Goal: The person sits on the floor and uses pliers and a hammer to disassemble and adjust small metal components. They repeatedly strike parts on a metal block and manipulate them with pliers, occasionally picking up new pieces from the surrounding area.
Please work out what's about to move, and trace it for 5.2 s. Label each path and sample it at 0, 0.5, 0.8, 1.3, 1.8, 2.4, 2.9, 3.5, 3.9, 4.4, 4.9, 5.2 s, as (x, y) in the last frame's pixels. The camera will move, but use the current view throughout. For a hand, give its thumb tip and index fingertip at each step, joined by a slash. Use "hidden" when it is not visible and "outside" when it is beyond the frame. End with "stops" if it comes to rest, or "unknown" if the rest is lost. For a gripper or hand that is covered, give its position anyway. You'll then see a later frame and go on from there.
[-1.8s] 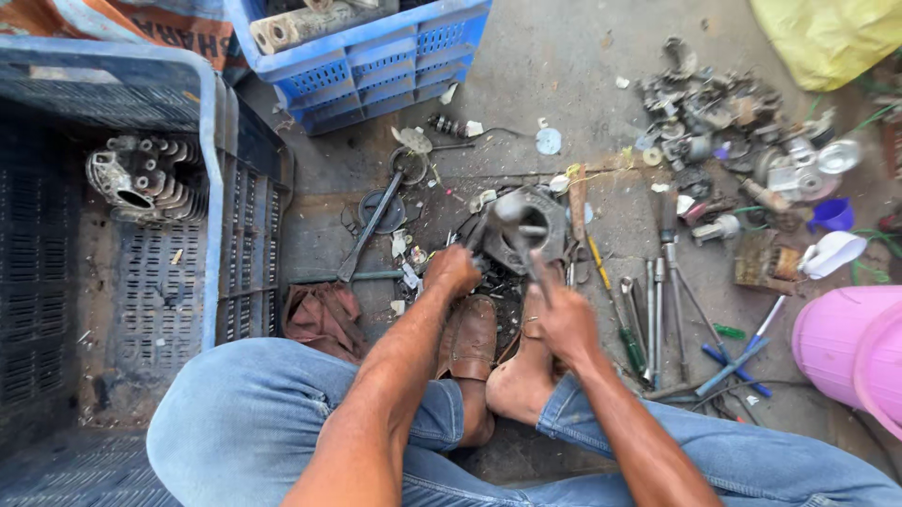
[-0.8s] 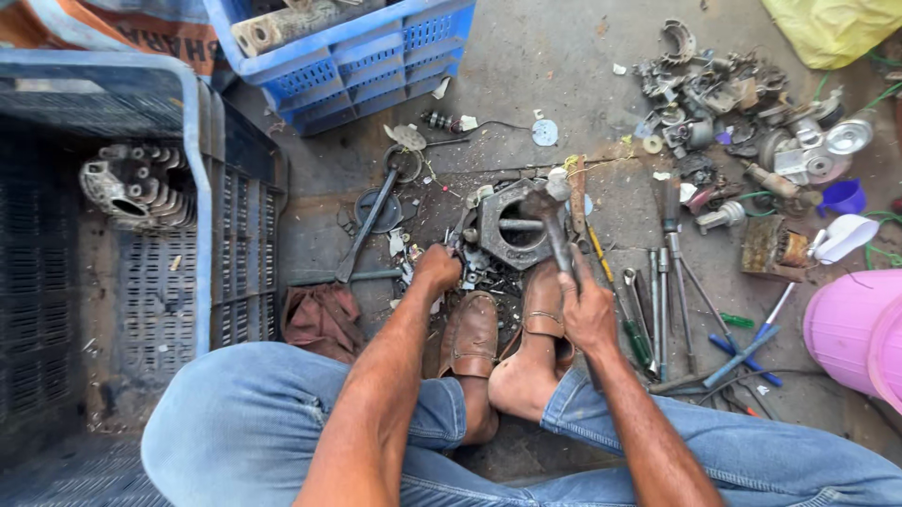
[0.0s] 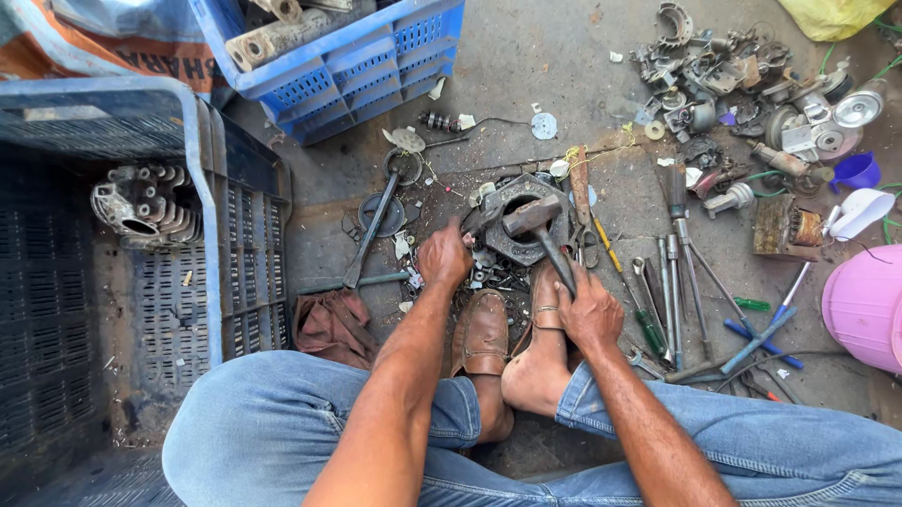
metal-handled hammer: (551, 251) (764, 346) stops
red-handled pliers: (465, 228) (500, 223) (525, 235) (539, 239) (544, 248) (527, 247) (524, 248) (531, 254) (534, 256) (524, 248) (534, 252) (536, 250)
small round metal and white part: (506, 225) (535, 247) (585, 272) (604, 280) (610, 297) (601, 289) (600, 284) (605, 286) (603, 293) (593, 274) (604, 293) (607, 297)
left hand: (463, 246)/(458, 224) (536, 253)/(520, 238) (558, 266)/(546, 253) (576, 292)/(568, 274) (599, 303)/(578, 280) (584, 287)/(571, 260) (583, 283)/(570, 258) (594, 298)/(588, 275) (593, 304)/(577, 276) (584, 280)/(575, 259) (586, 294)/(563, 284) (589, 295)/(568, 285)
right hand: (558, 287)/(574, 262) (544, 280)/(561, 239) (581, 294)/(600, 259) (605, 298)/(622, 264) (599, 317)/(625, 275) (601, 314)/(634, 272) (609, 305)/(624, 273) (613, 294)/(622, 270) (652, 279)/(644, 261) (649, 287)/(636, 265) (611, 321)/(620, 278) (612, 319)/(623, 280)

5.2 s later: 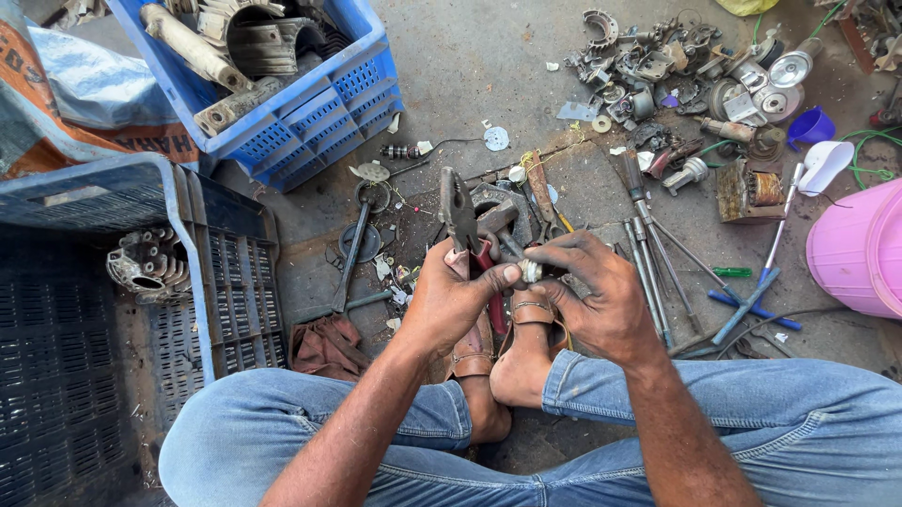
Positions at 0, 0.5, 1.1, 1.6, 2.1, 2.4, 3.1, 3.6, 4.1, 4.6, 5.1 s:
metal-handled hammer: (513, 246) (513, 246) (513, 246) (513, 246) (513, 246) (513, 246) (513, 246) (499, 253) (467, 252) (419, 247) (429, 251)
red-handled pliers: (464, 239) (463, 241) (522, 273) (522, 275) (503, 267) (467, 246) (447, 250) (438, 251) (443, 252) stops
small round metal and white part: (530, 270) (532, 262) (562, 239) (560, 239) (521, 223) (472, 199) (454, 205) (450, 221) (455, 220) (452, 205) (450, 203)
left hand: (517, 271)/(499, 266) (509, 270)/(499, 255) (528, 309)/(530, 274) (536, 311)/(524, 275) (526, 284)/(516, 286) (494, 258)/(489, 265) (470, 276)/(455, 267) (449, 278)/(443, 280) (451, 277)/(444, 276) (460, 277)/(452, 271) (461, 279)/(449, 261)
right hand: (537, 288)/(533, 250) (535, 280)/(538, 248) (562, 257)/(575, 231) (556, 255)/(565, 230) (532, 263)/(548, 220) (468, 366)/(485, 300) (459, 340)/(480, 298) (523, 272)/(551, 255) (510, 274)/(523, 268) (486, 264)/(485, 216) (487, 260)/(481, 220)

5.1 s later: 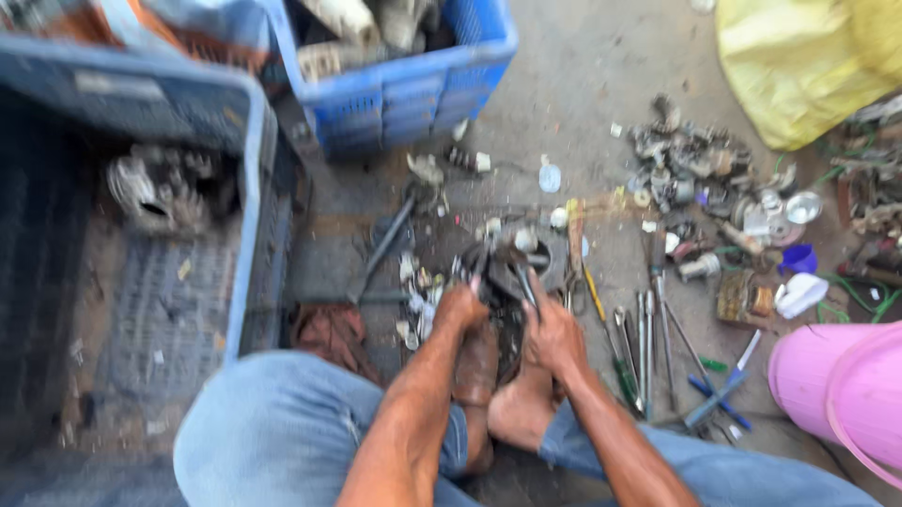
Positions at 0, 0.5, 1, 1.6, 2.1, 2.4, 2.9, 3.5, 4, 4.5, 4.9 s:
metal-handled hammer: (528, 289) (519, 287) (558, 297) (600, 286) stops
red-handled pliers: (476, 275) (471, 278) (471, 279) (452, 264) (456, 263) (458, 262) (538, 259) (606, 342) (611, 352) stops
small round metal and white part: (492, 228) (468, 206) (445, 184) (445, 184) (445, 184) (454, 189) (621, 246) (688, 308) (684, 310) (686, 311) (678, 314)
left hand: (484, 306)/(471, 283) (479, 310)/(468, 294) (476, 300)/(468, 300) (464, 272)/(455, 275) (470, 272)/(458, 267) (471, 269)/(460, 264) (536, 288)/(540, 286) (588, 400)/(603, 368) (595, 408)/(606, 377) (603, 408)/(605, 384) (604, 412)/(608, 387)
right hand: (525, 299)/(533, 259) (521, 306)/(528, 266) (553, 305)/(567, 304) (595, 266)/(604, 257) (447, 197)/(453, 167) (458, 195)/(465, 172) (613, 263)/(637, 235) (685, 329)/(708, 297) (674, 332)/(702, 306) (677, 331)/(704, 307) (668, 334)/(693, 314)

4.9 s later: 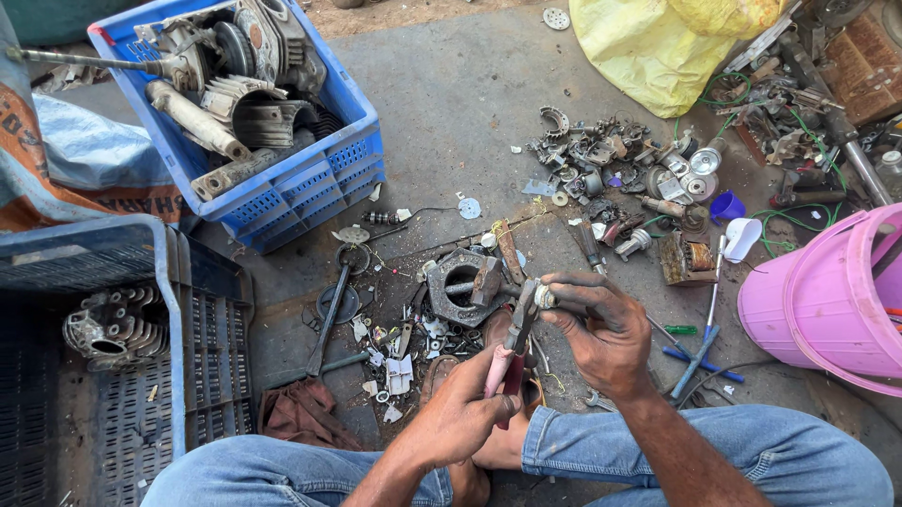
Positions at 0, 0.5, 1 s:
left hand: (516, 405)/(520, 381) (528, 394)/(517, 373) (524, 384)/(509, 364)
right hand: (545, 316)/(551, 292) (532, 316)/(541, 280) (511, 322)/(506, 291)

